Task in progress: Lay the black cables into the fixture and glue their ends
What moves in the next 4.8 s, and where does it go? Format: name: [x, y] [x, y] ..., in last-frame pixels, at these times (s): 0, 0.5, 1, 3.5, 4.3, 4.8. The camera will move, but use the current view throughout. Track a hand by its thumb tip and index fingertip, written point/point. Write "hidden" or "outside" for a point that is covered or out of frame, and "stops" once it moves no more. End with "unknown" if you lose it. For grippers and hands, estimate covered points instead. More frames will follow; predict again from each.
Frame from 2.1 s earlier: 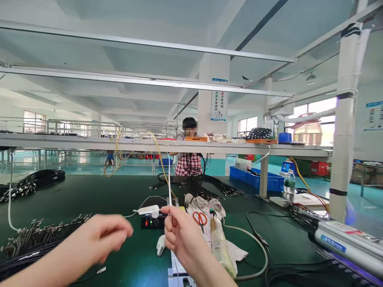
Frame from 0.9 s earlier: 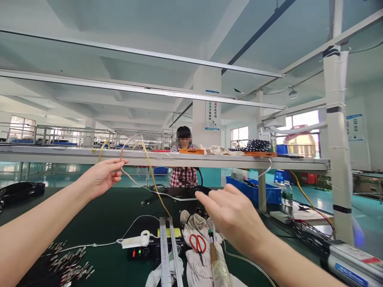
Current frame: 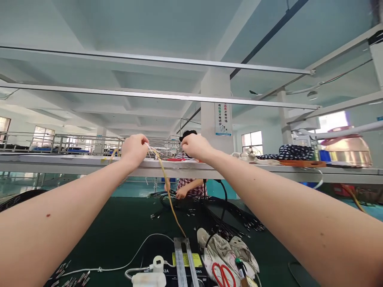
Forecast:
white cable: [162, 151] [164, 147] [173, 142] [158, 153] stops
taped brown cardboard sleeve: [247, 283] [247, 283] [247, 283] hidden outside outside
left hand: [152, 143]/[147, 143] [152, 151]/[148, 147] [153, 156]/[148, 152] unknown
right hand: [179, 150]/[181, 147] [185, 145]/[189, 145] [195, 145]/[199, 145] unknown

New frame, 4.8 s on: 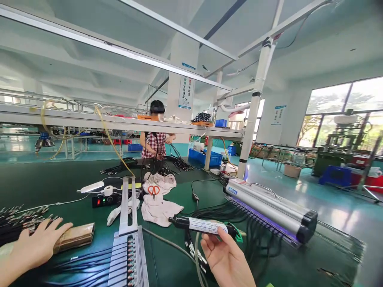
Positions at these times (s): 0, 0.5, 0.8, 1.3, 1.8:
black glue syringe with green cap and hose: [202, 226] [202, 210] [205, 211] [176, 217] [174, 216]
taped brown cardboard sleeve: [63, 240] [79, 236] [79, 236] hidden hidden
stained white rag: [160, 209] [164, 204] [173, 210] [173, 219] [173, 233]
left hand: [58, 235]/[73, 224] [158, 217]/[155, 211] [157, 218]/[154, 215] unknown
right hand: [215, 221]/[213, 218] [218, 217]/[213, 210] [211, 218]/[211, 210] [179, 231]/[170, 217] [165, 241]/[167, 226]

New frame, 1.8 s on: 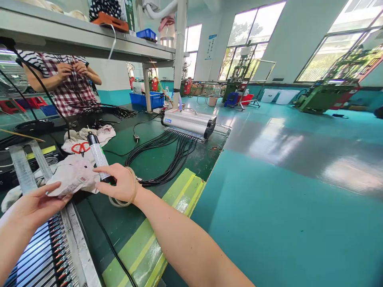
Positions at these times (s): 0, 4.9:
black glue syringe with green cap and hose: [100, 159] [25, 123]
stained white rag: [73, 175] outside
left hand: [57, 177]/[64, 173] [46, 225]/[45, 222]
right hand: [91, 185]/[92, 172] outside/[39, 108]

